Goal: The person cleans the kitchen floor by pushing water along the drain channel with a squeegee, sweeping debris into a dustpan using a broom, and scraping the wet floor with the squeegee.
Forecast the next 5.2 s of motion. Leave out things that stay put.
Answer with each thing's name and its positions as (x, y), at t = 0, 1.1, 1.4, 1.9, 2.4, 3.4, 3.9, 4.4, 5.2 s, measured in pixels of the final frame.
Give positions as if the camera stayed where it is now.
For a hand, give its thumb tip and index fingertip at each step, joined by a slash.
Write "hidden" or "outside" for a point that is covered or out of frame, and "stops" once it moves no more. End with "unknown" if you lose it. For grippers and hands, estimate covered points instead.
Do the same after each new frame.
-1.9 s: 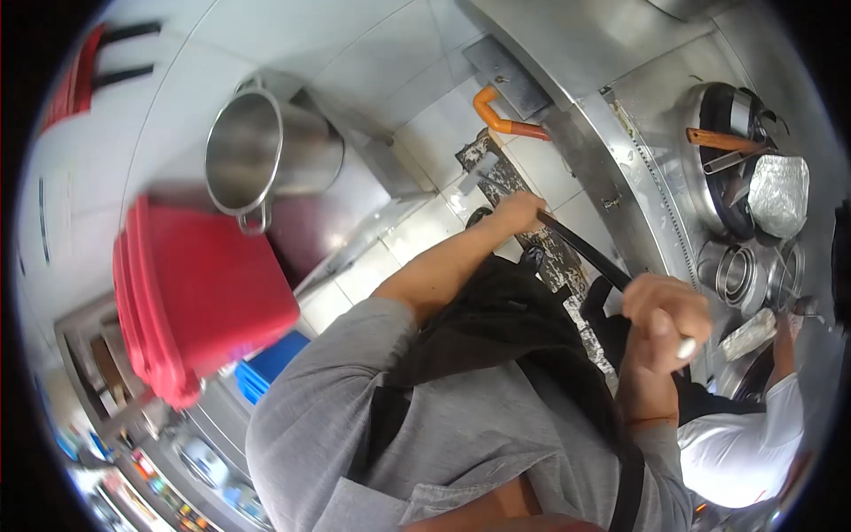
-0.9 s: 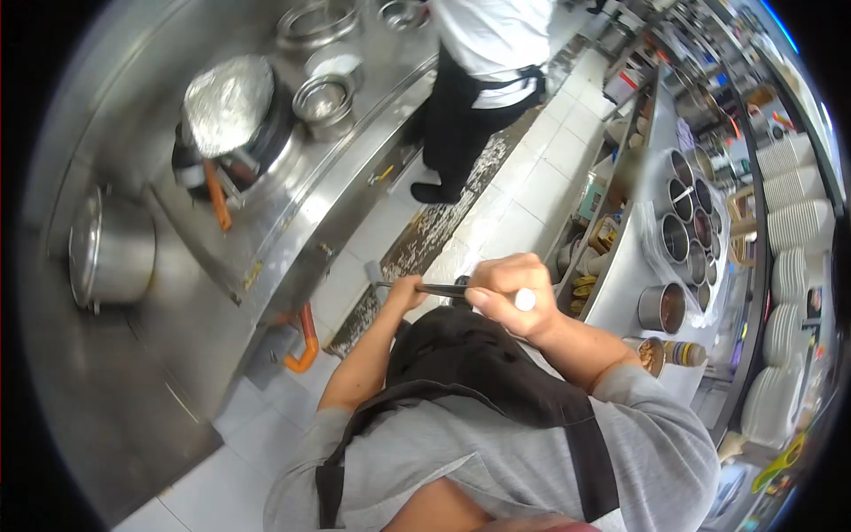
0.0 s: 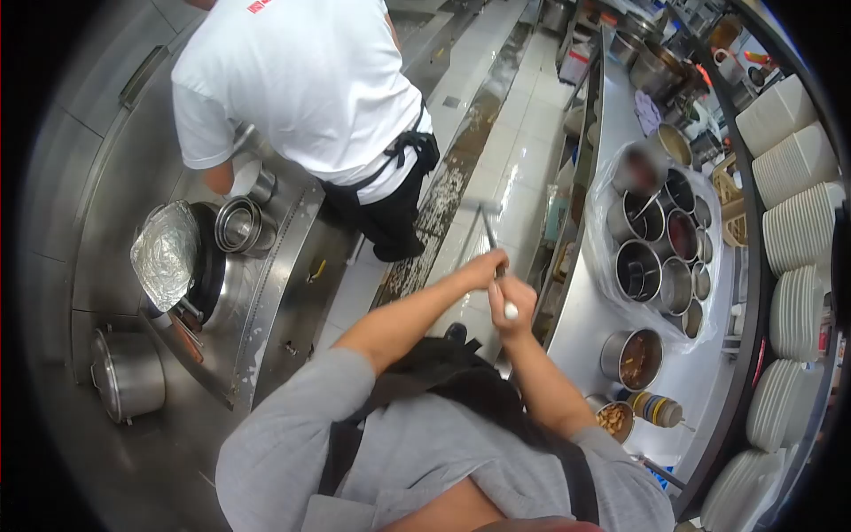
long black-handled floor squeegee: (491, 239) (549, 123) (575, 54) (552, 21) outside (522, 4) outside (495, 13) outside
left hand: (506, 276)/(503, 264) (559, 169)/(555, 167) (517, 113)/(516, 102) (469, 136)/(462, 141) (481, 69)/(475, 72) (521, 30)/(517, 33) (515, 22)/(513, 26) (494, 39)/(490, 40) (512, 17)/(509, 16)
right hand: (495, 283)/(497, 289) (574, 114)/(578, 127) (583, 60)/(589, 73) (559, 27)/(564, 33) outside/(597, 4) outside outside outside outside

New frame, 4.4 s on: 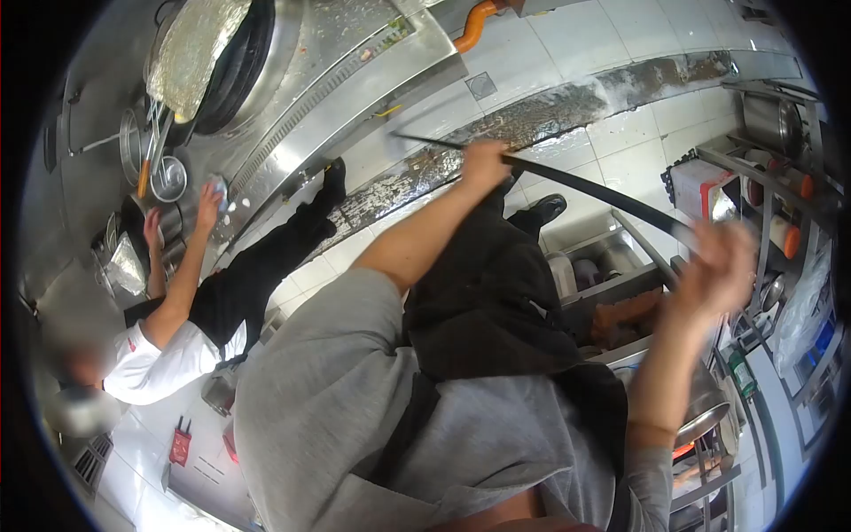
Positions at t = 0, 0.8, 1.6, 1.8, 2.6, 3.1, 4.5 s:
long black-handled floor squeegee: (521, 164) (649, 155) (711, 218) (723, 191) (711, 125) (664, 119) (631, 43)
left hand: (508, 160)/(502, 153) (618, 144)/(616, 136) (655, 181)/(653, 167) (662, 153)/(659, 139) (681, 121)/(686, 115) (638, 118)/(640, 106) (620, 19)/(628, 16)
right hand: (737, 233)/(727, 224) (788, 354)/(766, 371) (776, 334)/(759, 344) (791, 282)/(779, 295) (733, 244)/(727, 239) (695, 195)/(692, 196) (639, 82)/(633, 86)

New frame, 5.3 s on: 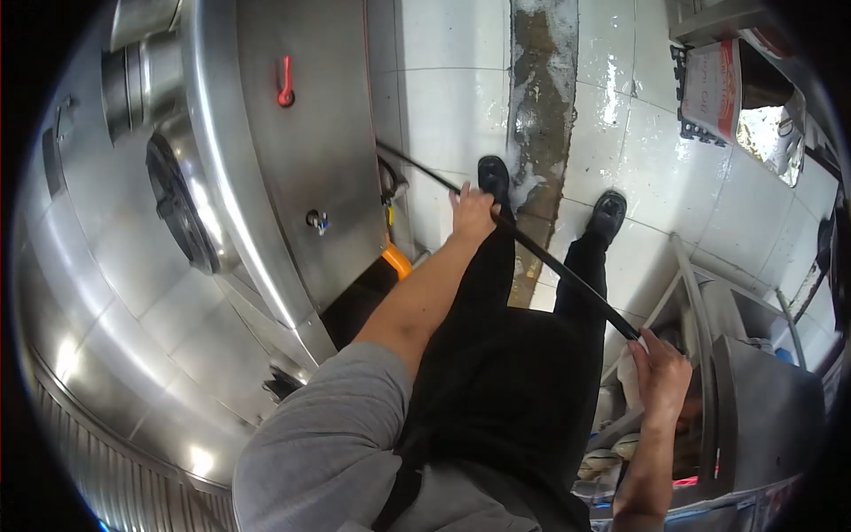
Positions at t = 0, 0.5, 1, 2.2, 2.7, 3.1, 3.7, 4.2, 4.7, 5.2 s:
long black-handled floor squeegee: (505, 225) (590, 287) (533, 383) (469, 333) (491, 325) (478, 326) (494, 348) (473, 360) (466, 358) (464, 371)
left hand: (496, 206)/(489, 202) (595, 258)/(581, 252) (547, 357)/(540, 352) (460, 328)/(454, 326) (519, 334)/(513, 335) (473, 319)/(470, 317) (519, 349)/(514, 351) (474, 355)/(469, 355) (492, 358)/(488, 359) (465, 368)/(458, 363)
right hand: (635, 343)/(646, 328) (745, 487)/(757, 474) outside (499, 340)/(501, 335) (596, 363)/(605, 359) (522, 338)/(529, 339) (587, 362)/(599, 369) (520, 392)/(527, 386) (533, 386)/(538, 378) (490, 375)/(490, 372)

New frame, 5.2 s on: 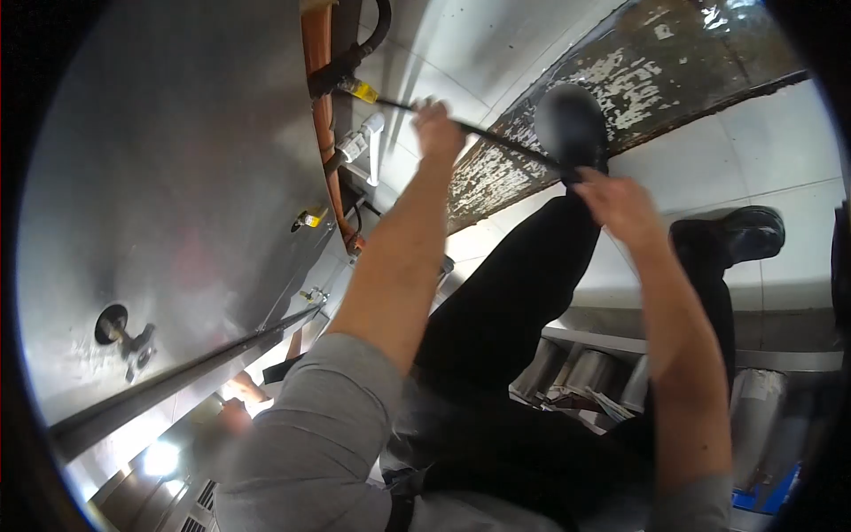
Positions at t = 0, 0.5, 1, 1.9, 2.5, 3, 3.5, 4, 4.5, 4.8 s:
long black-handled floor squeegee: (472, 130) (539, 238) outside hidden hidden hidden hidden hidden hidden hidden
left hand: (466, 127)/(450, 107) (545, 207)/(527, 214) (540, 392)/(519, 401) unknown
right hand: (585, 184)/(583, 173) (669, 318)/(682, 309) unknown

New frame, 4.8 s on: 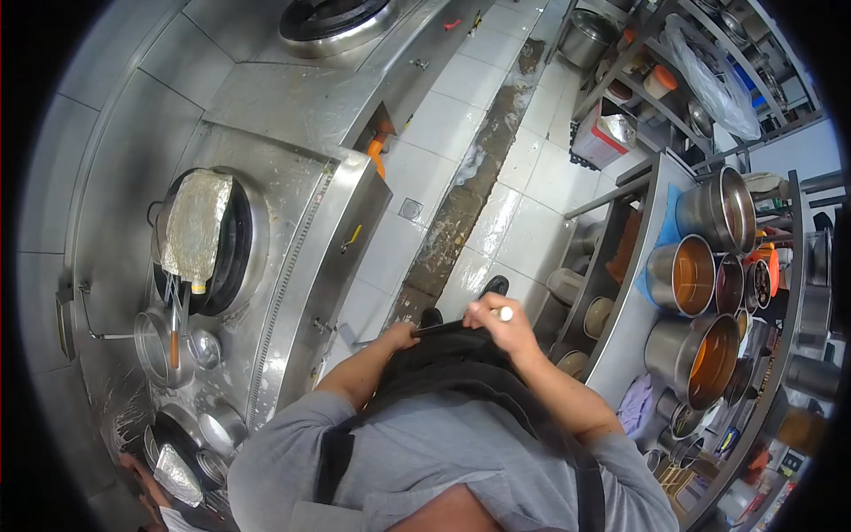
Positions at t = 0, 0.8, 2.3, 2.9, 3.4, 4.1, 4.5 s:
long black-handled floor squeegee: (429, 330) (528, 201) (585, 46) (574, 43) (585, 34) (602, 41) (597, 61)
left hand: (420, 337)/(414, 333) (514, 226)/(502, 226) (581, 71)/(573, 74) (574, 66)/(566, 66) (583, 57)/(575, 56) (599, 63)/(591, 63) (588, 77)/(584, 77)
right hand: (475, 300)/(476, 317) (589, 129)/(597, 149) (614, 23)/(623, 33) (591, 30)/(609, 35) (614, 19)/(631, 28) (652, 26)/(648, 31) (637, 59)/(637, 58)

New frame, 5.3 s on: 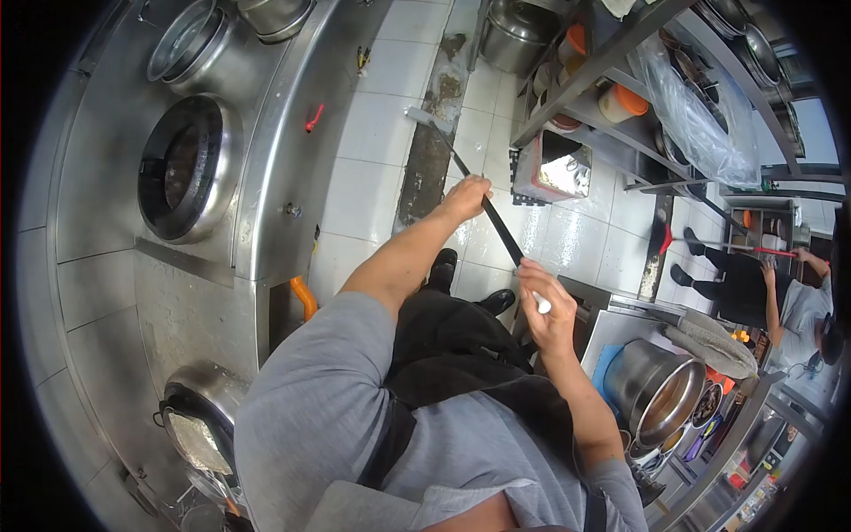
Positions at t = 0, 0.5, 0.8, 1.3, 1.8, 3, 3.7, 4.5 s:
long black-handled floor squeegee: (489, 210) (493, 215) (491, 199) (505, 258) (476, 214) (494, 275) (477, 245) (517, 217)
left hand: (490, 192)/(484, 190) (492, 197)/(486, 194) (489, 179)/(483, 179) (503, 233)/(493, 235) (480, 188)/(470, 187) (501, 252)/(485, 252) (482, 223)/(471, 225) (516, 216)/(516, 209)
right hand: (524, 286)/(524, 282) (531, 299)/(533, 295) (523, 266)/(524, 262) (574, 339)/(576, 337) (501, 300)/(503, 298) (551, 394)/(565, 391) (518, 327)/(541, 344) (535, 285)/(544, 303)

